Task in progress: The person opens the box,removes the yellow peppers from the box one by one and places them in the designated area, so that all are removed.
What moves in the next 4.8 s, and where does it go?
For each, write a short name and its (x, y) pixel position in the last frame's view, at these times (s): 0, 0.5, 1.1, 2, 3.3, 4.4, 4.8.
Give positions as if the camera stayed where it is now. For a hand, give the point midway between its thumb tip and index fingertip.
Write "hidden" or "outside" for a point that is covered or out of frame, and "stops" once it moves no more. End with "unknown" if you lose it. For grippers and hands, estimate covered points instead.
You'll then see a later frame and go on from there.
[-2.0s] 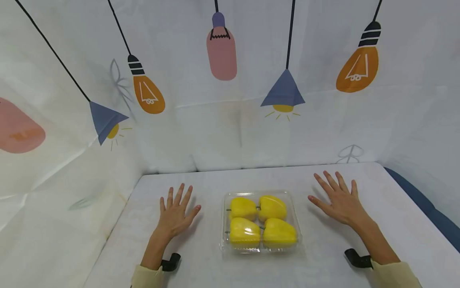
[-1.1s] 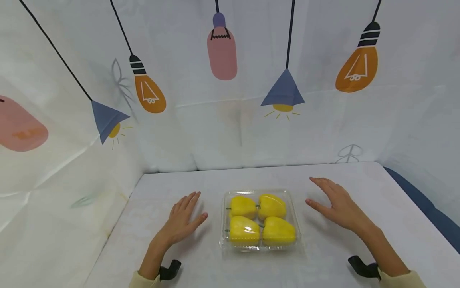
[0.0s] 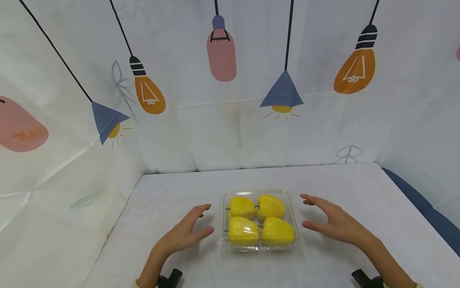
left hand: (211, 220) (214, 225) (217, 235) (220, 235) (219, 239) (221, 243) (221, 243)
right hand: (304, 213) (301, 221) (300, 227) (299, 228) stops

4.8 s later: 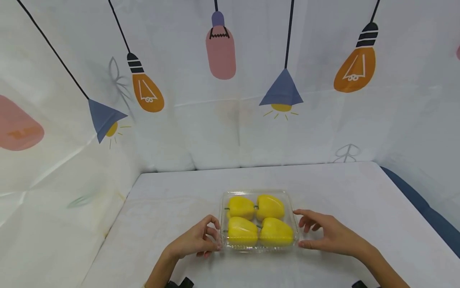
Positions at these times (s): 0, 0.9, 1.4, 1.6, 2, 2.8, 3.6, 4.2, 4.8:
clear plastic clamshell box: (258, 221) (258, 221) (258, 221) (258, 221) (259, 221) (259, 221) (259, 220) (259, 218) (258, 211)
left hand: (220, 242) (219, 237) (220, 232) stops
right hand: (299, 231) (306, 251) (305, 256) (305, 257) (305, 257) (303, 252) (306, 245) (310, 223) (302, 182)

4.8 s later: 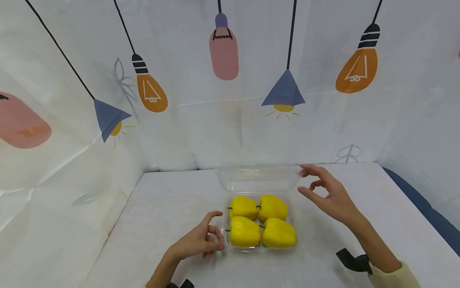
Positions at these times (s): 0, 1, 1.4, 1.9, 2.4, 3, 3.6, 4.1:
right hand: (304, 181) (290, 184) (288, 185) (288, 191) (288, 195) (289, 194) (293, 203) (295, 215)

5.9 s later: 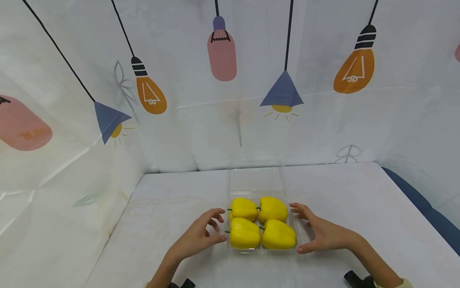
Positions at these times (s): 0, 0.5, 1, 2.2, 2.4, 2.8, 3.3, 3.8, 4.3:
yellow bell pepper: (244, 234) (244, 234) (245, 233) (244, 232) (243, 231) (243, 230) (239, 225) (229, 218) (217, 210)
left hand: (226, 227) (235, 230) (241, 234) (240, 231) (239, 230) (237, 227) (232, 224) (222, 219) (209, 212)

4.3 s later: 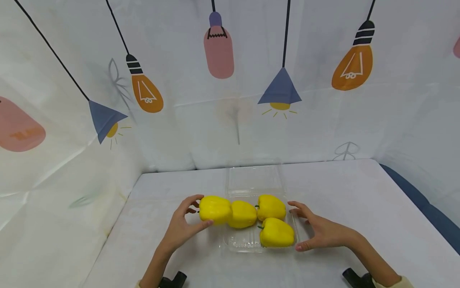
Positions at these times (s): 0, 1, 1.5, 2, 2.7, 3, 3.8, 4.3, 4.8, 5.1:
yellow bell pepper: (215, 210) (205, 209) (207, 211) stops
left hand: (207, 211) (197, 211) (200, 212) (200, 211) (202, 208) (202, 206) (203, 208) (214, 212) (227, 216) (235, 220)

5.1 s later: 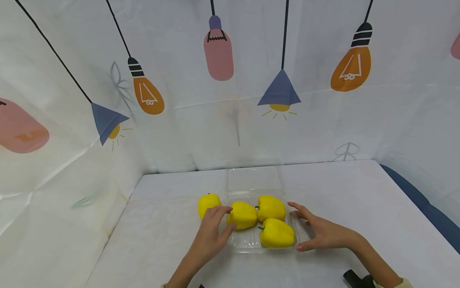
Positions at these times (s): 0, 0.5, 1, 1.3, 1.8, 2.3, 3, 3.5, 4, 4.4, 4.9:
left hand: (235, 221) (250, 228) (264, 235) (268, 236) (273, 237) (274, 237) (276, 235) (275, 234) (277, 235) (275, 234) (274, 232)

